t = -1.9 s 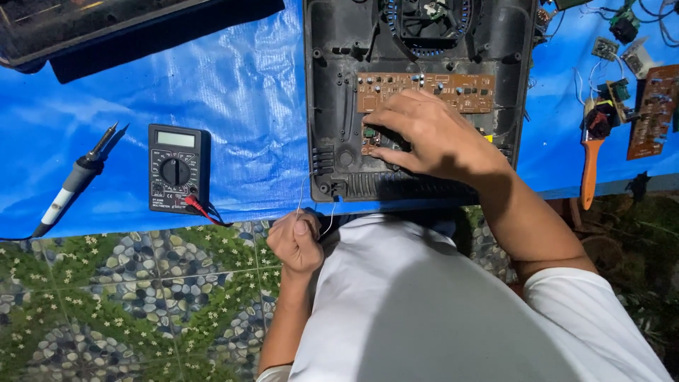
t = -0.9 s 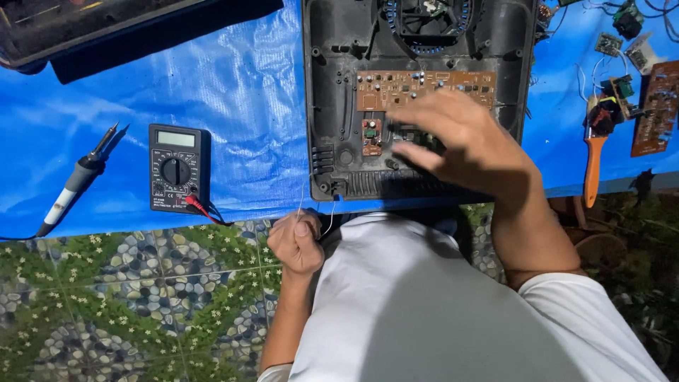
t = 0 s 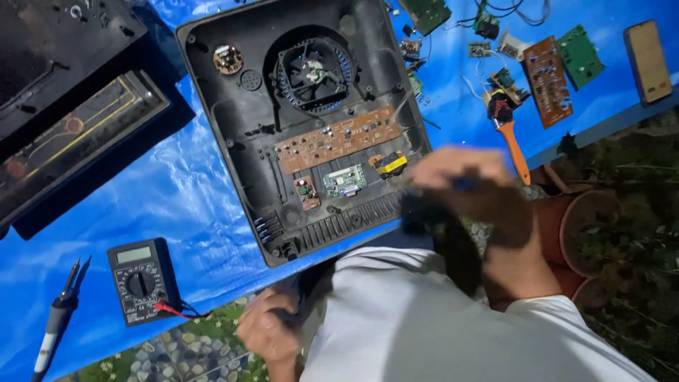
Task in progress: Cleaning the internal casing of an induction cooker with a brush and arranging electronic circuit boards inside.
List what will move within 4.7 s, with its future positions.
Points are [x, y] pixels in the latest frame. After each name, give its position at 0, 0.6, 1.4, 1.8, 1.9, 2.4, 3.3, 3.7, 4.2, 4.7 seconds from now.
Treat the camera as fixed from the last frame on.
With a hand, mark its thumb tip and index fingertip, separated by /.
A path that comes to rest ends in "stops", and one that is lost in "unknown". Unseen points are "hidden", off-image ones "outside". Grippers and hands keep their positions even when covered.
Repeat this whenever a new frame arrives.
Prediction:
small blue circuit board with coil: [411, 50] [411, 50] [411, 50] [407, 46] [412, 40] outside [431, 81] [344, 187] [364, 124] [275, 211]
thin black wire: hidden hidden hidden hidden hidden hidden hidden [296, 165] [237, 212] [188, 251]
left hand: [269, 308]/[295, 307] [209, 290]/[241, 282] [199, 293]/[231, 280] [198, 291]/[233, 281] [198, 289]/[231, 277] [207, 283]/[235, 272] [233, 280]/[209, 260] [325, 231]/[319, 218] [227, 265]/[246, 262] [169, 271]/[191, 272]
right hand: [424, 190]/[424, 186] [532, 3]/outside [507, 12]/outside [411, 49]/[415, 19] [411, 53]/[413, 23] [393, 10]/outside [417, 108]/[439, 59] [351, 212]/[348, 161] [365, 138]/[370, 104] [274, 217]/[259, 202]

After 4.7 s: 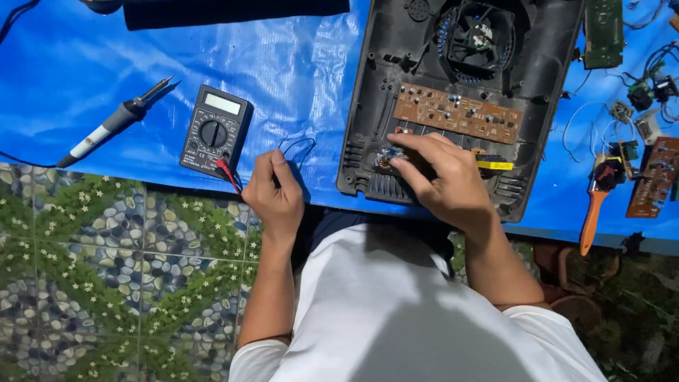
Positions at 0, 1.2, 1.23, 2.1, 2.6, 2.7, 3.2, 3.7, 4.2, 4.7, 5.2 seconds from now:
small blue circuit board with coil: [388, 158] [369, 156] [369, 156] [374, 155] stops
small brown circuit board: [403, 133] [403, 133] [403, 133] [403, 133] [403, 145] stops
thin black wire: [298, 143] [298, 140] [298, 140] [301, 139] [303, 140] [304, 141] [305, 142] [307, 142] [308, 141] [310, 140] [326, 139]
left hand: [274, 151]/[287, 164] [268, 151]/[288, 162] [268, 151]/[288, 163] [272, 152]/[289, 162] [276, 151]/[290, 166] [276, 153]/[290, 166] [274, 153]/[289, 169] [277, 157]/[287, 161] [279, 155]/[287, 159] [277, 155]/[287, 163] [294, 145]/[294, 140]
right hand: [395, 163]/[392, 140] [369, 157]/[366, 148] [369, 157]/[367, 147] [379, 162]/[381, 143] [401, 159]/[409, 130] [403, 159]/[411, 132] [424, 157]/[419, 138] [510, 170]/[522, 144] [502, 173]/[507, 155] [567, 161]/[582, 137] [615, 154]/[638, 136]

